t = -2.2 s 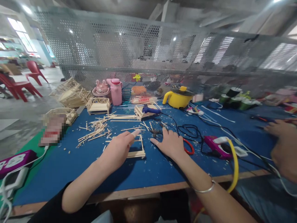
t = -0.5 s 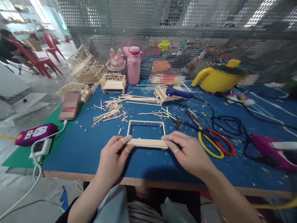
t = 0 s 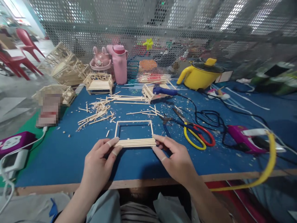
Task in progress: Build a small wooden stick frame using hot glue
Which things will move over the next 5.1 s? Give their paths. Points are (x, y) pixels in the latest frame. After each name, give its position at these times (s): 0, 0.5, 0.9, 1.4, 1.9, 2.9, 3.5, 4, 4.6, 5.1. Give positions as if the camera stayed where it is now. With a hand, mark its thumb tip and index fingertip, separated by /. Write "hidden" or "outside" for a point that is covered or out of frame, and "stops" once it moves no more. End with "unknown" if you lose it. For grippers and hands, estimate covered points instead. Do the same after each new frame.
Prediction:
blue hot glue gun: (163, 91) (163, 91) (163, 91) (163, 91) (163, 91) (163, 91) (163, 91) (164, 91) (172, 79) (183, 123)
left hand: (118, 147)/(119, 139) (117, 145)/(115, 140) (117, 145)/(114, 142) (127, 154)/(129, 135) (148, 160)/(143, 139) (146, 156)/(144, 138) (146, 156)/(145, 139) (147, 156)/(145, 139) (148, 157)/(145, 139) (142, 139)/(140, 137)
right hand: (155, 146)/(152, 137) (154, 143)/(150, 136) (153, 144)/(149, 138) (154, 143)/(150, 138) (160, 144)/(156, 133) (150, 144)/(149, 128) (156, 150)/(153, 130) (174, 101)/(170, 92) (176, 77)/(174, 78) (195, 132)/(187, 134)

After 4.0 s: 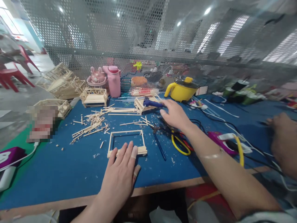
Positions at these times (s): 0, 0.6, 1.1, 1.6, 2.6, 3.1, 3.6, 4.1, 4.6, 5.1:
blue hot glue gun: (153, 103) (159, 93) (170, 131) (170, 138) (166, 138) (165, 131) (128, 136) (128, 136) (141, 124) (151, 102)
thin wooden stick: hidden hidden hidden (112, 131) (105, 156) (103, 161) (106, 166) (106, 166) (101, 168) (92, 169)
left hand: (139, 163)/(137, 147) (140, 164)/(138, 147) (134, 147)/(133, 145) (110, 138)/(112, 140) (113, 158)/(106, 161) (111, 156)/(103, 167) (109, 156)/(104, 169) (109, 156)/(104, 169) (109, 157)/(99, 172) (88, 169)/(92, 170)
right hand: (161, 112)/(157, 104) (161, 93)/(159, 94) (176, 138)/(172, 140) (175, 142)/(172, 145) (169, 141)/(166, 140) (167, 135)/(163, 136) (129, 139)/(124, 136) (128, 139)/(124, 135) (144, 126)/(140, 122) (154, 104)/(151, 99)

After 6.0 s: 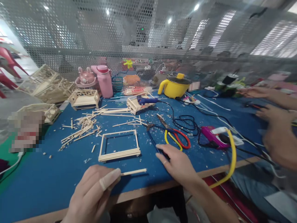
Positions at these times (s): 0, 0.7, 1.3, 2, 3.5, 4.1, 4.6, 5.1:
thin wooden stick: (132, 172) (121, 154) (120, 149) hidden hidden hidden hidden hidden
left hand: (110, 180)/(121, 171) (108, 167)/(96, 148) (102, 158)/(98, 148) (122, 157)/(129, 147) (99, 158)/(98, 150) (102, 156)/(102, 152) (107, 158)/(102, 146) (124, 156)/(133, 146)
right hand: (161, 150)/(158, 144) (144, 153)/(141, 153) (138, 145)/(136, 146) (137, 146)/(136, 148) (140, 152)/(140, 142) (141, 152)/(142, 141) (149, 154)/(148, 139) (148, 155)/(141, 142)

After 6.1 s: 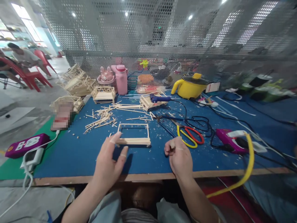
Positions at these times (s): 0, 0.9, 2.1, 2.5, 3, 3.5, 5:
yellow-handled scissors: (182, 132) (182, 132) (182, 132) (180, 129) (167, 121) (179, 126) (184, 125)
left hand: (125, 148)/(121, 134) (120, 145)/(119, 132) (138, 155)/(134, 138) (131, 154)/(130, 137) (125, 151)/(124, 139) (123, 152)/(124, 138) (142, 151)/(141, 136)
right hand: (176, 137)/(171, 149) (149, 142)/(153, 126) (148, 147)/(145, 135) (182, 133)/(179, 128) (170, 125)/(170, 127) (183, 136)/(178, 136) (151, 145)/(148, 134)

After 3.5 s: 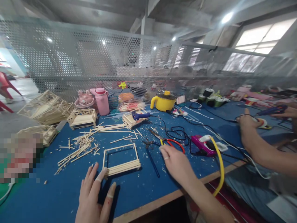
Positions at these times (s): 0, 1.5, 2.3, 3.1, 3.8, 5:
left hand: (107, 186)/(107, 168) (128, 178)/(125, 161) (111, 183)/(105, 163) (101, 181)/(109, 165) (90, 181)/(90, 166) (106, 179)/(106, 161)
right hand: (165, 151)/(161, 152) (137, 169)/(133, 156) (139, 170)/(144, 145) (138, 164)/(134, 157) (121, 131)/(120, 132) (145, 155)/(142, 156)

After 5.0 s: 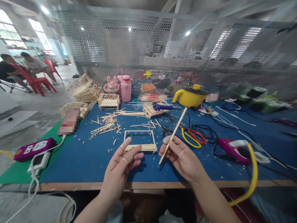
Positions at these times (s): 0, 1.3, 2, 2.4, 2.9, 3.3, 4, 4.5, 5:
thin wooden stick: (173, 136) (143, 152) (167, 146) (166, 153) (149, 154) (141, 139) (140, 144) (139, 144) hidden
left hand: (131, 150)/(130, 138) (137, 150)/(133, 137) (150, 168)/(152, 175) (135, 163)/(139, 163) (126, 158)/(126, 150) (126, 149)/(122, 141) (126, 149)/(124, 144) (126, 149)/(122, 142) (156, 159)/(151, 143)
right hand: (169, 140)/(164, 141) (152, 169)/(148, 171) (164, 148)/(161, 147) (154, 171)/(152, 165) (170, 155)/(163, 153) (160, 142)/(152, 141) (159, 143)/(152, 144) stops

